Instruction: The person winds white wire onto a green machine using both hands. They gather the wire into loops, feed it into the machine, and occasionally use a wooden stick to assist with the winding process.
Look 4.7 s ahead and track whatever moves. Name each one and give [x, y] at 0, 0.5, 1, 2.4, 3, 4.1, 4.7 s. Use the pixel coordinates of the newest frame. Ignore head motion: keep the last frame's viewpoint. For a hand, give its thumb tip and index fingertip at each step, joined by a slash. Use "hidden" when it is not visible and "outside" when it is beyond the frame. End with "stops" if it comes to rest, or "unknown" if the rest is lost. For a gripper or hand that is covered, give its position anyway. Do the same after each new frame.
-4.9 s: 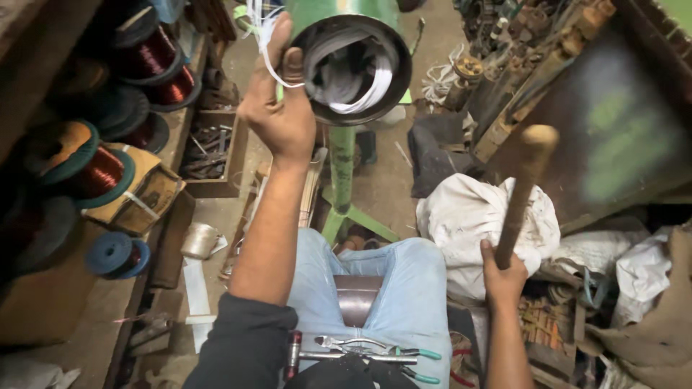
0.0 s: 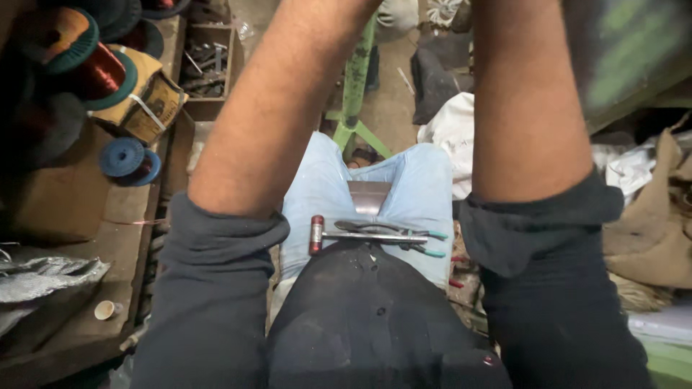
long wooden stick: hidden outside [476, 173] [370, 206] stops

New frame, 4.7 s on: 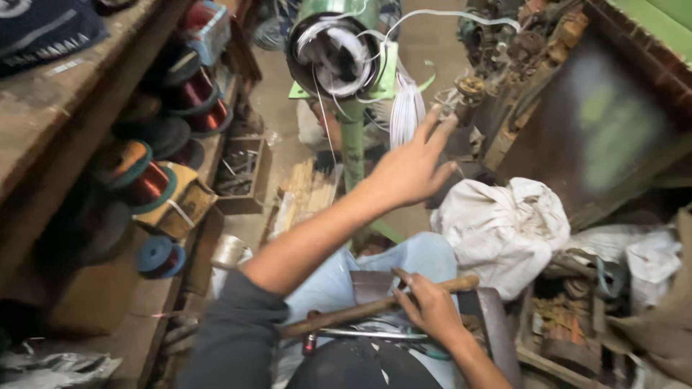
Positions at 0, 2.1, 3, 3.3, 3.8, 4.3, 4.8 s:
green motor housing with white windings: [335, 45] [367, 69] [336, 75] [349, 85] [351, 92] [358, 95] [352, 73]
right hand: [396, 291]/[396, 266] [332, 84]/[339, 58] [377, 95]/[360, 77] [382, 97]/[362, 79] [384, 111]/[365, 93] [381, 102]/[364, 89] [480, 266]/[480, 260]

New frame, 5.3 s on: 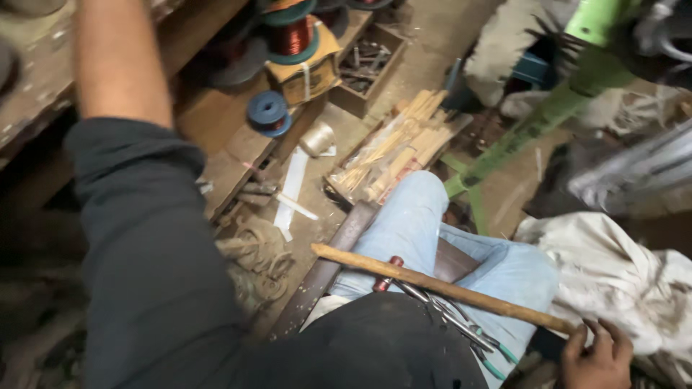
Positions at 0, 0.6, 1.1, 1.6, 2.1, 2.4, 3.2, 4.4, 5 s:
thin dark rod: hidden hidden [497, 256] [521, 320] [541, 372] [541, 376] outside [548, 377] hidden
thin dark rod: hidden hidden [516, 210] [532, 225] [490, 302] [488, 312] [493, 322] [478, 304] [487, 280]
right hand: [582, 328]/[587, 328] [576, 324]/[586, 317] [492, 261]/[504, 250] [550, 382]/[557, 356] outside/[526, 368] outside/[525, 375] outside/[528, 385] outside/[538, 383] [631, 201]/[601, 195]

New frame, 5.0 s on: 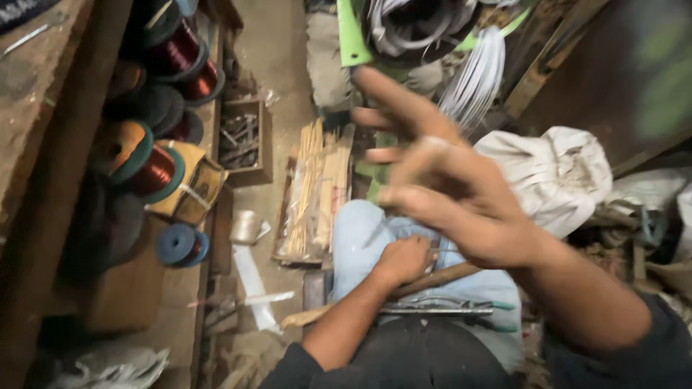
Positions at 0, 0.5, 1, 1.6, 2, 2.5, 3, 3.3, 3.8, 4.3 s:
thin dark rod: hidden hidden hidden [454, 229] [475, 235] [515, 141] [481, 26] [473, 27] [469, 37] [464, 32]
thin dark rod: [441, 251] [452, 260] [452, 265] [452, 271] [452, 276] [449, 171] [471, 30] [458, 40] hidden hidden
left hand: [435, 256]/[428, 244] [441, 268]/[429, 257] [435, 268]/[426, 254] [447, 272]/[435, 264] [448, 276]/[432, 268] [413, 177]/[426, 147] [457, 54]/[448, 9] [446, 51]/[450, 10] [453, 51]/[457, 17] [452, 44]/[456, 9]

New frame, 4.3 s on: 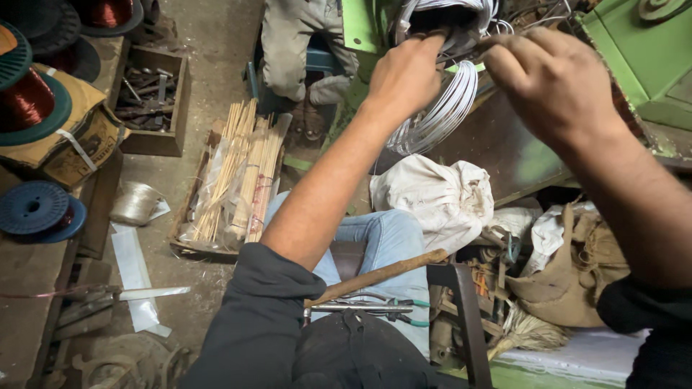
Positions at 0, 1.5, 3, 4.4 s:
left hand: [431, 65]/[440, 35] [433, 74]/[446, 44] [434, 75]/[446, 48] [447, 59]/[455, 32]
right hand: [499, 55]/[499, 58] [499, 57]/[493, 55] [467, 84]/[459, 71] [478, 65]/[475, 61]

